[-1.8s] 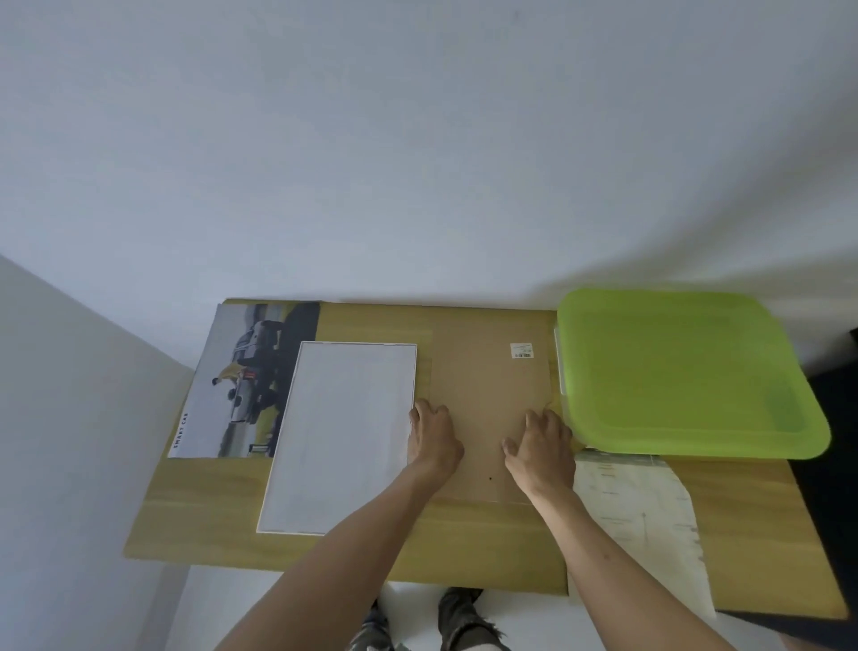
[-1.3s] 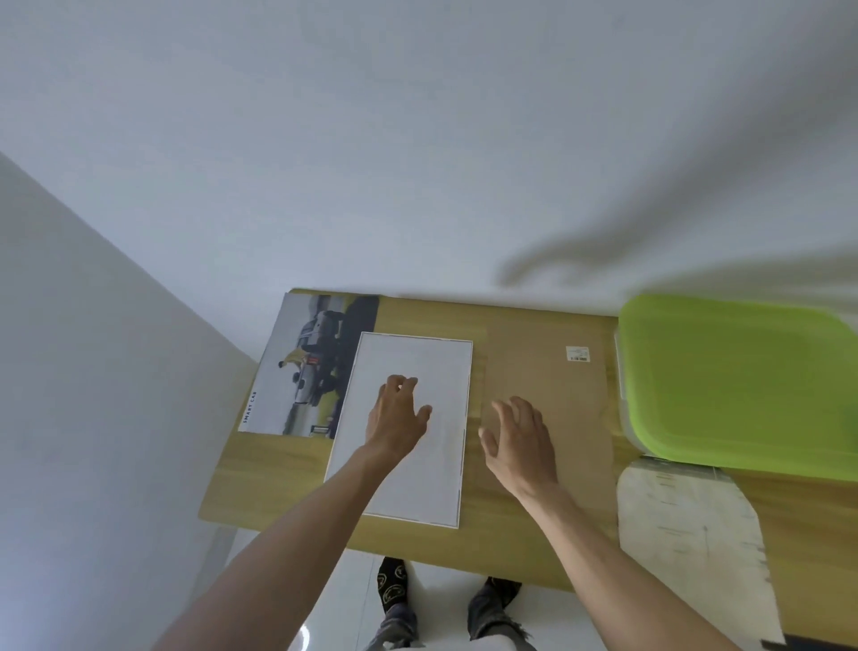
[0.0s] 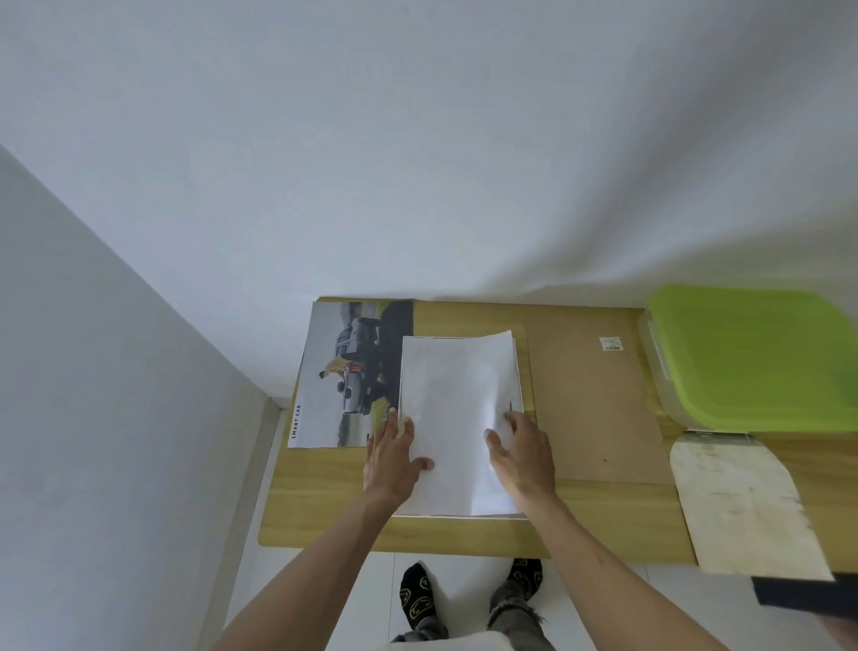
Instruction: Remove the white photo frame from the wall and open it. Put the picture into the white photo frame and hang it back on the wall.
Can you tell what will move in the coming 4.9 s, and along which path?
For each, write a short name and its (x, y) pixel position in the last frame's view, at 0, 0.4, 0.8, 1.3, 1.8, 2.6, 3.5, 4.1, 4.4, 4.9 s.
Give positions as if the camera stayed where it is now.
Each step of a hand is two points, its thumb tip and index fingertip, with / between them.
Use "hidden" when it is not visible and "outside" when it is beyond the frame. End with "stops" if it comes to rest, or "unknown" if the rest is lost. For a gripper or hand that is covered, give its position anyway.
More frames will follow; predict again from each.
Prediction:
white sheet of paper: (459, 421) (471, 425) (497, 417) (513, 468) (555, 487) (757, 515) (730, 494) (738, 475) stops
left hand: (430, 453)/(406, 411) (427, 446)/(392, 413) (452, 464)/(409, 462) (441, 525)/(415, 480) (490, 520)/(470, 459) (718, 524)/(687, 476) (741, 521)/(717, 481) (728, 495)/(700, 459) (652, 468)/(627, 438) (456, 426)/(443, 402)
right hand: (490, 430)/(504, 417) (515, 441)/(513, 432) (526, 457)/(530, 436) (634, 463)/(622, 463) (657, 506)/(653, 469) outside (839, 510)/(826, 472) (809, 494)/(794, 461) (721, 467)/(707, 436) (510, 424)/(512, 394)

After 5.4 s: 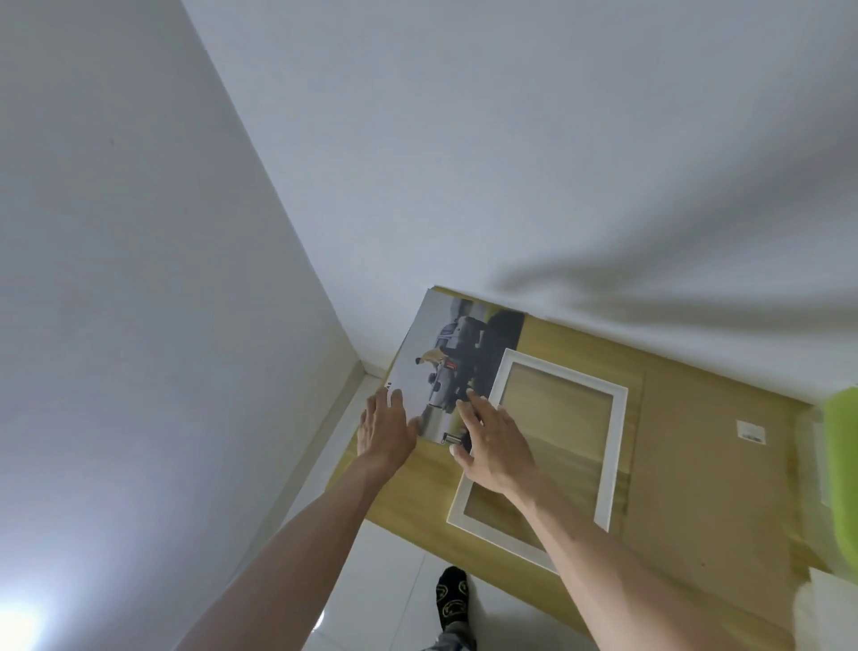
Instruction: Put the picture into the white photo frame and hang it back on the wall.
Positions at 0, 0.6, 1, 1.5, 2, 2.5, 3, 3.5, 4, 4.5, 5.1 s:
picture of a man and silver truck: (452, 365) (450, 365) (449, 356) (468, 366) (561, 395) (566, 468) (554, 464) (547, 460) stops
left hand: (419, 415)/(397, 390) (406, 415)/(378, 399) (385, 398)/(380, 386) (427, 401)/(427, 388) (471, 394)/(466, 402) (496, 472)/(497, 460) (479, 466)/(485, 460) (469, 461)/(488, 444) (475, 449)/(487, 438) (650, 495)/(648, 464) (675, 491)/(645, 457)
right hand: (452, 441)/(460, 397) (451, 449)/(459, 398) (426, 422)/(441, 390) (441, 334)/(455, 330) (640, 422)/(629, 377) (636, 497)/(643, 469) (611, 494)/(629, 466) (605, 489)/(616, 457) (606, 484)/(620, 456) (755, 549)/(781, 527) (771, 546)/(798, 530)

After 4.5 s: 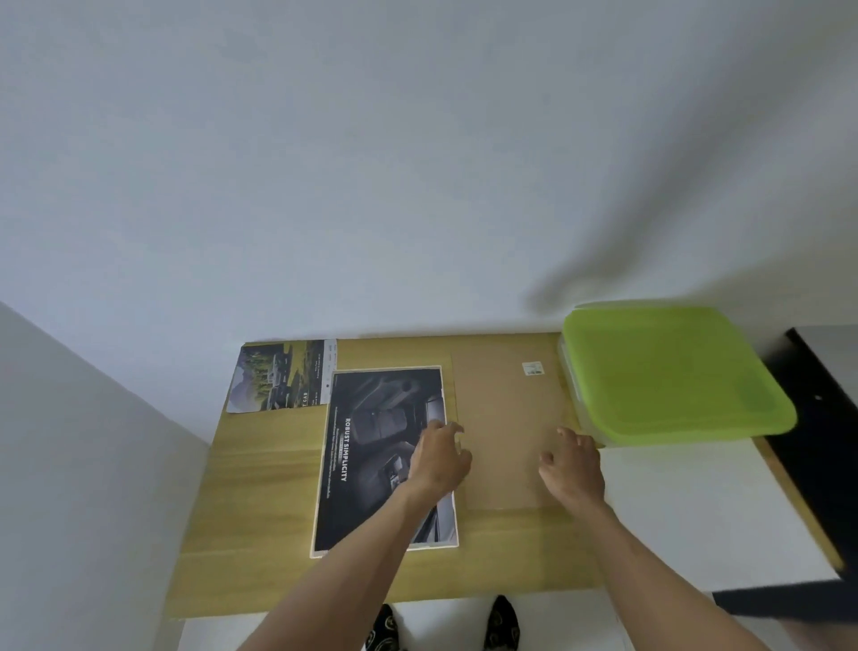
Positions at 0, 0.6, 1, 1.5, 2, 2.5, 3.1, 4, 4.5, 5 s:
large brown backing board: (509, 419) (517, 421) (466, 404) (388, 439) (389, 453) (389, 465) (392, 464) (391, 465) (391, 466) (404, 458)
left hand: (466, 451)/(461, 427) (485, 439)/(461, 421) (414, 439)/(417, 409) (324, 502)/(320, 451) (317, 514)/(322, 467) (330, 503)/(320, 514) (333, 519)/(331, 460) (368, 479)/(363, 392) (367, 479)/(326, 424) (342, 458)/(317, 441)
right hand: (549, 455)/(562, 430) (561, 447)/(576, 426) (513, 436)/(523, 412) (437, 492)/(445, 447) (434, 505)/(447, 462) (435, 508)/(445, 471) (433, 506)/(433, 432) (416, 489)/(411, 396) (416, 484)/(438, 429) (439, 464)/(463, 436)

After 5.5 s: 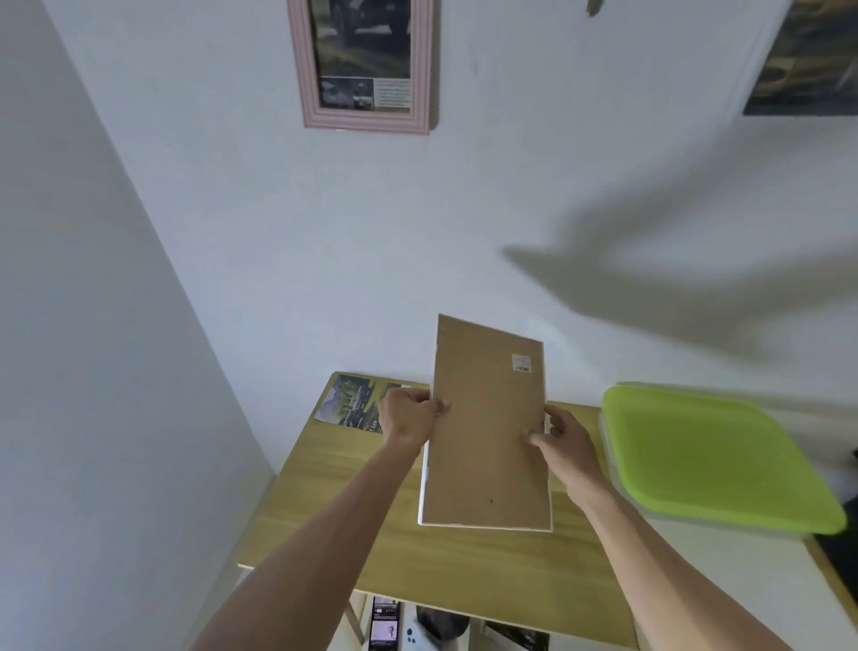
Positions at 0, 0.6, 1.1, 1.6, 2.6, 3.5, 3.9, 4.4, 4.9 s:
large white photo frame: (487, 425) (585, 367) (594, 267) (570, 164) (564, 135) (562, 139) stops
picture of a man and silver truck: hidden hidden (585, 268) (568, 168) (562, 137) (561, 140) (560, 140) (565, 138) (567, 137)
left hand: (451, 404)/(447, 408) (602, 388)/(578, 395) (514, 187)/(481, 170) (507, 86)/(501, 81) (496, 76)/(494, 66) (501, 78)/(492, 79) (502, 79)/(495, 98) (508, 76)/(498, 84) (563, 60)/(538, 26)
right hand: (528, 435)/(537, 407) (609, 326)/(604, 316) (710, 182)/(702, 155) (678, 75)/(689, 48) (663, 57)/(679, 30) (647, 75)/(673, 51) (650, 83)/(668, 63) (649, 87)/(675, 63) (705, 74)/(734, 50)

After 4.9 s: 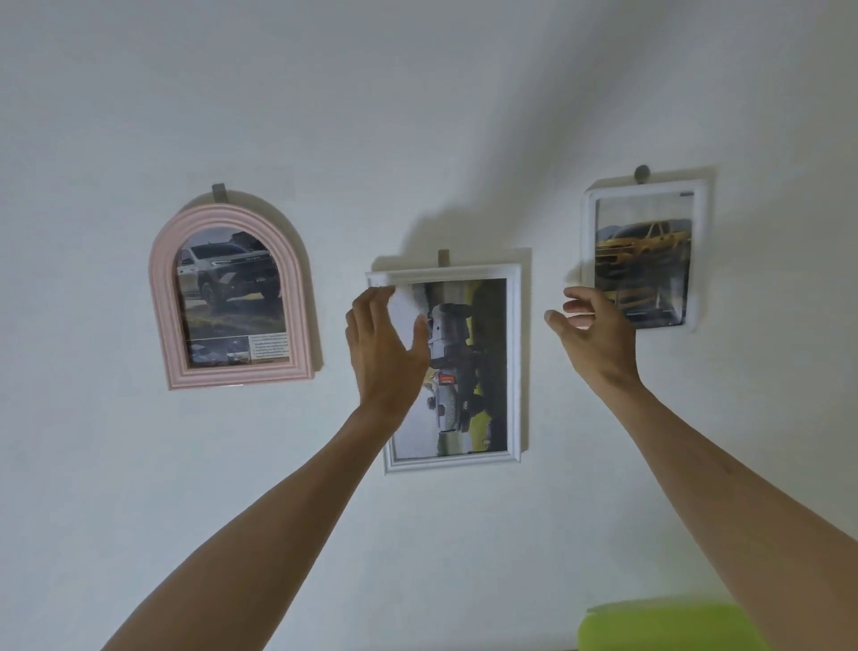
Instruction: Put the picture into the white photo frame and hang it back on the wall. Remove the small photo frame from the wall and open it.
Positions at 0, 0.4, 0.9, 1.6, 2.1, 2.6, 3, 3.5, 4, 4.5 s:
small white photo frame: (643, 258) (643, 258) (649, 262) (602, 354) (482, 573) outside outside outside outside outside
picture of a yellow truck with safety text on back: (643, 259) (643, 259) (650, 263) (602, 356) (482, 573) outside hidden hidden hidden hidden
left hand: (423, 315)/(394, 291) (595, 276)/(570, 246) (610, 276)/(594, 273) (560, 368)/(541, 361) (428, 596)/(418, 590) outside outside outside outside outside
right hand: (550, 312)/(566, 292) (685, 246)/(717, 219) (701, 271)/(703, 252) (654, 371)/(658, 353) (536, 571)/(544, 557) outside outside outside outside outside

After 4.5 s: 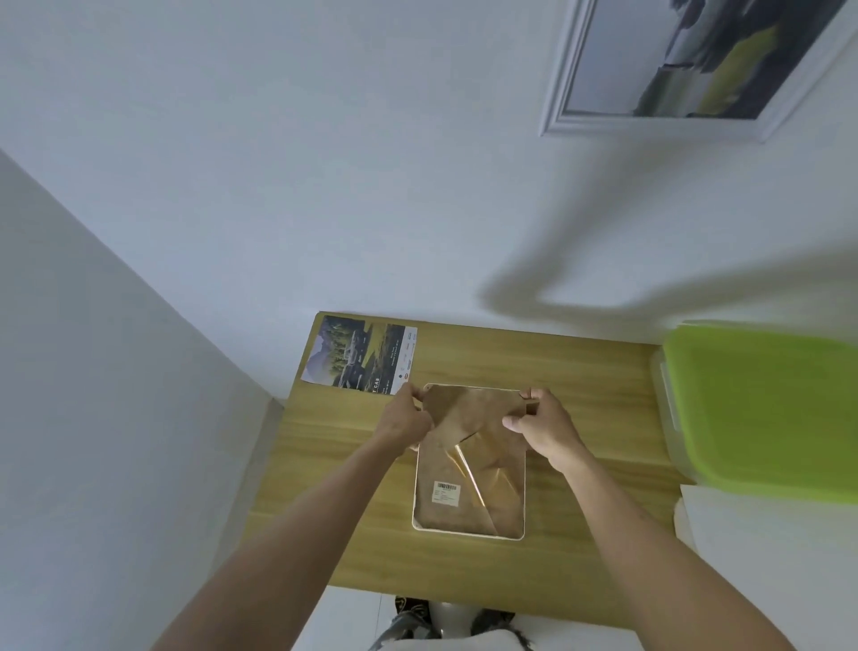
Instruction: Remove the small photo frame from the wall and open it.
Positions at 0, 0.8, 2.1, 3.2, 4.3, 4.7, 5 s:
picture of a yellow truck with safety text on back: hidden hidden (465, 462) (465, 467) (453, 465) (470, 461) (501, 465)
small brown backing board with stand: (471, 459) (465, 464) (595, 418) stops
left hand: (420, 426)/(428, 405) (423, 449)/(420, 433) (578, 465)/(565, 419) (443, 501)/(417, 428) (432, 504)/(415, 437) (438, 476)/(420, 438) (443, 463)/(452, 450)
right hand: (507, 421)/(520, 399) (503, 447)/(508, 436) (618, 447)/(628, 433) (502, 468)/(513, 450) (472, 472)/(494, 443) (508, 477)/(506, 463) (536, 487)/(538, 469)

